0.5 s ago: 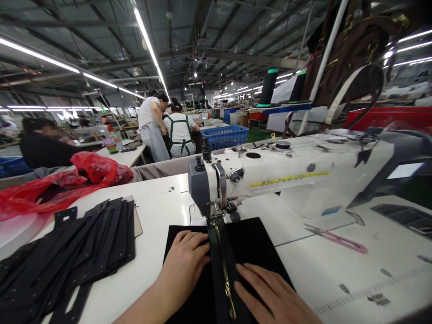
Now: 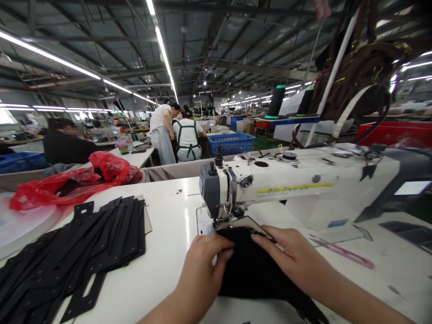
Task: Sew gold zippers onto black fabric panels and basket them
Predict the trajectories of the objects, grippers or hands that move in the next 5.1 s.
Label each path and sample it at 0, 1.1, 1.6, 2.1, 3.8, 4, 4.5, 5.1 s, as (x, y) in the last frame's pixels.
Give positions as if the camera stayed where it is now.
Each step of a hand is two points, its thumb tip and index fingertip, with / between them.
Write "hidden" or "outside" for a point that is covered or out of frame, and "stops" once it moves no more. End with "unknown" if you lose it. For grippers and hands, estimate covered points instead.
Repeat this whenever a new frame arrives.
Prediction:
black fabric panel with gold zipper: (248, 265) (254, 267) (256, 276) (257, 274) (255, 271) (260, 268) (260, 272) (266, 273)
left hand: (226, 252)/(235, 249) (224, 265)/(238, 270) (245, 250)/(246, 246) (239, 238)/(246, 241) unknown
right hand: (254, 235)/(255, 251) (284, 307)/(272, 270) (269, 250)/(259, 257) (264, 237)/(258, 247) (255, 209)/(248, 217) (255, 206)/(247, 213) (252, 214)/(252, 216) (255, 216)/(259, 220)

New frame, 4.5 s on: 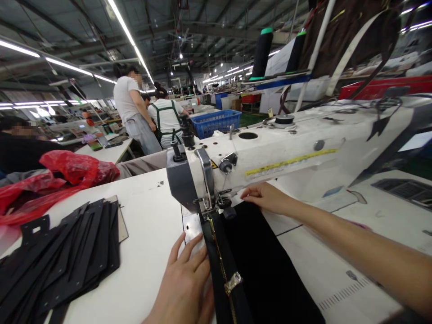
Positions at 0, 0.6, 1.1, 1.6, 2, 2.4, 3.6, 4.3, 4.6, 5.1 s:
black fabric panel with gold zipper: (255, 265) (261, 266) (259, 265) (261, 269) (260, 269) (259, 268) (257, 261) (249, 247) (246, 245) (253, 260)
left hand: (204, 280)/(224, 252) (211, 280)/(226, 255) (206, 274)/(208, 232) (206, 274)/(217, 237) (208, 275)/(217, 238) (210, 278)/(216, 240) (215, 306)/(230, 281) (218, 292)/(223, 300) (221, 292)/(224, 303) (231, 323)/(240, 309)
right hand: (241, 199)/(241, 201) (245, 200)/(250, 204) (221, 237)/(212, 226) (220, 238)/(212, 226) (221, 239)/(213, 226) (220, 238)/(212, 227) outside/(235, 312) (241, 301)/(243, 306) (235, 286)/(240, 300) outside

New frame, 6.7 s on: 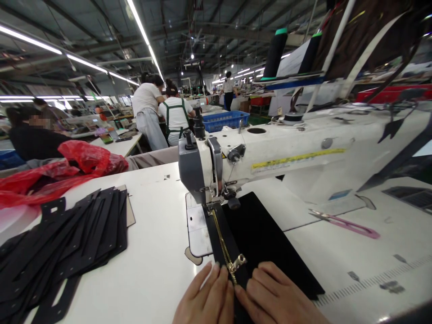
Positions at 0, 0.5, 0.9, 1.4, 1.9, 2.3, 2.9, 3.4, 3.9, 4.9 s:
black fabric panel with gold zipper: (257, 248) (256, 249) (258, 246) (256, 241) (249, 234) (246, 226) (240, 222) (233, 219) (234, 216) (237, 213)
left hand: (225, 295)/(235, 287) (225, 277)/(231, 282) (217, 275)/(218, 238) (228, 271)/(220, 243) (226, 261)/(217, 238) (220, 246)/(213, 216) (212, 229)/(210, 218) (213, 223)/(208, 205) (210, 223)/(206, 207) (214, 241)/(223, 228)
right hand: (254, 293)/(239, 296) (247, 321)/(237, 297) unknown

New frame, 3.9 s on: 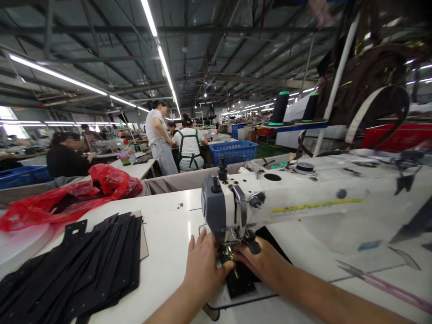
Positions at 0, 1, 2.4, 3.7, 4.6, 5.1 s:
black fabric panel with gold zipper: (254, 258) (257, 256) (257, 255) (263, 253) (261, 247) (258, 248)
left hand: (227, 264)/(223, 243) (235, 289)/(243, 273) (242, 296)/(241, 269) (237, 284)/(243, 275) (235, 273)/(239, 259) (224, 277)/(233, 275)
right hand: (234, 252)/(230, 253) (235, 251)/(236, 251) (244, 258)/(243, 253) (253, 283)/(244, 274) (245, 264)/(238, 262) (242, 276)/(232, 263)

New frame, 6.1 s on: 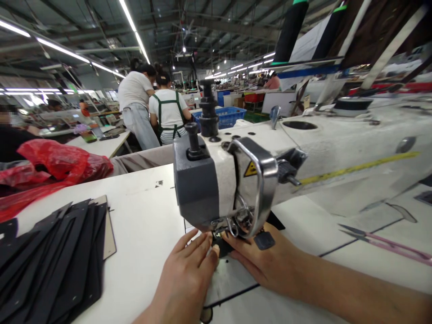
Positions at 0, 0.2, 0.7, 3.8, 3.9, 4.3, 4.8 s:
black fabric panel with gold zipper: (250, 229) (250, 229) (247, 225) (298, 286) (298, 287) (286, 283) (281, 278)
left hand: (217, 259)/(222, 254) (216, 257)/(221, 251) (214, 250)/(219, 248) (250, 300)/(260, 292) (216, 275)/(221, 255) (211, 262)/(223, 254) (214, 262)/(223, 250)

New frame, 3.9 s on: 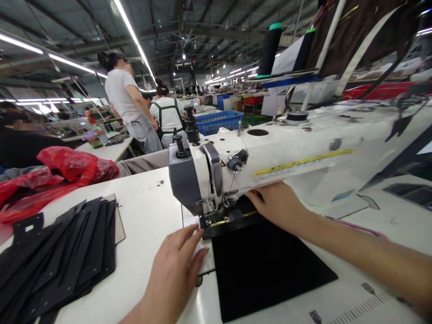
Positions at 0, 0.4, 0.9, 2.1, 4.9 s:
black fabric panel with gold zipper: (265, 254) (259, 255) (256, 252) (250, 242) hidden
left hand: (204, 248)/(209, 234) (201, 241)/(213, 236) (204, 241)/(212, 233) (204, 229)/(208, 231) unknown
right hand: (242, 194)/(244, 196) (221, 231)/(212, 231) (221, 230)/(214, 230) (218, 223)/(213, 227) outside

